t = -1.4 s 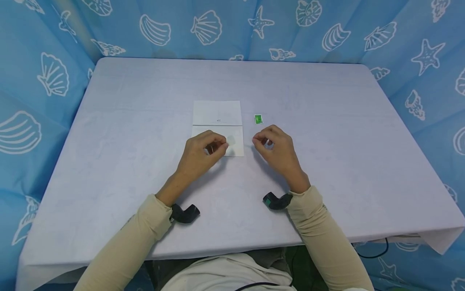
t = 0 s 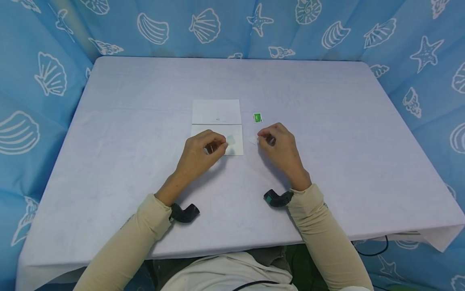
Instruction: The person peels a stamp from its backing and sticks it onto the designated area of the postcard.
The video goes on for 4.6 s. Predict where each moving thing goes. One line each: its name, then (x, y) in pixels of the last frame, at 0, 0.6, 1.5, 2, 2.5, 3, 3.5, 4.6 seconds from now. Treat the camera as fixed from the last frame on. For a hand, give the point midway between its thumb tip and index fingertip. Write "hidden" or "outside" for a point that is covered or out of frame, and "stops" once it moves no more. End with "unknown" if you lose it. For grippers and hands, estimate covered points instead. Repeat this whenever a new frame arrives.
green postage stamp: (231, 139) (231, 140) (230, 144) (229, 146) (229, 146) (233, 147) (235, 147) (241, 148)
left hand: (230, 145) (230, 145) (228, 149) (227, 150) (227, 149) (229, 149) (228, 148) (218, 139)
right hand: (262, 138) (251, 138) (242, 147) (239, 146) (236, 145) (240, 142) (242, 143) (248, 143)

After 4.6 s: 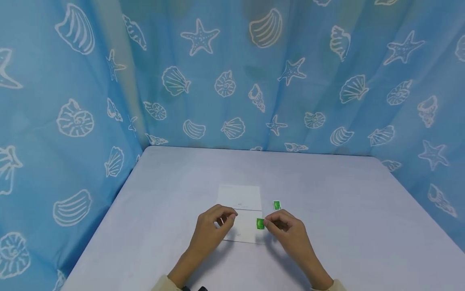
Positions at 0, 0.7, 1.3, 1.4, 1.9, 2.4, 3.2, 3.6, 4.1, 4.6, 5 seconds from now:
green postage stamp: (260, 224) (263, 204) (259, 191) (258, 189) (253, 187) stops
left hand: (239, 213) (232, 208) stops
right hand: (267, 220) (268, 201) (265, 188) (264, 187) (261, 185) (259, 186) (258, 185) (255, 192) (267, 189) (277, 198) (278, 199)

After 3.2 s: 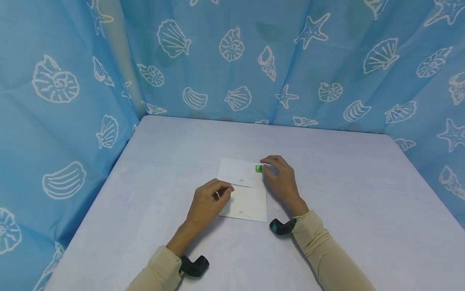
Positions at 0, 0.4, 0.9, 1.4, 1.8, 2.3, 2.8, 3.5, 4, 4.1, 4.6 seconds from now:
green postage stamp: hidden hidden hidden (281, 181) (281, 182) (283, 182) (274, 187) (254, 196) (249, 198) stops
left hand: (235, 188) (236, 188) (235, 188) (236, 188) (236, 188) (237, 189) (238, 190) (243, 193) (247, 197) stops
right hand: (264, 165) (261, 171) (273, 169) (283, 179) (284, 179) (287, 177) (280, 183) (263, 197) (258, 200) (258, 201) (255, 203)

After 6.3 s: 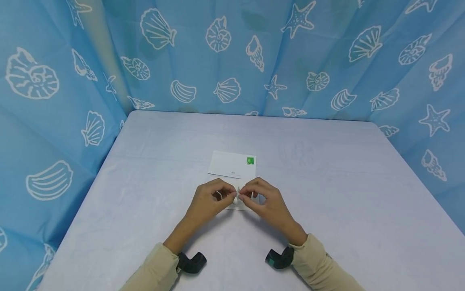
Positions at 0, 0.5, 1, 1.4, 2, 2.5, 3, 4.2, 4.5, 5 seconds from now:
translucent white stamp backing: (239, 192) (241, 192) (240, 192) (241, 191) (243, 191) (245, 194) (252, 191) (269, 177) stops
right hand: (244, 195) (245, 194) (247, 193) (248, 192) (250, 193) (253, 193) (258, 189) (274, 184) (252, 192) (251, 195)

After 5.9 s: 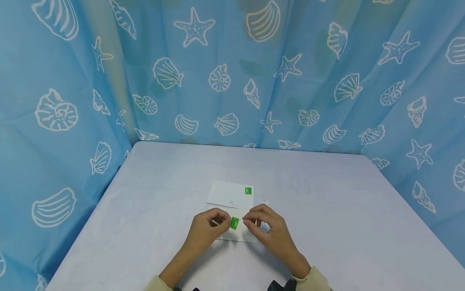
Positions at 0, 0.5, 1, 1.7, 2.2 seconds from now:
green postage stamp: (235, 222) (238, 221) (237, 221) (255, 211) (251, 214)
right hand: (247, 219) (246, 219) (246, 220) (261, 211) (258, 214)

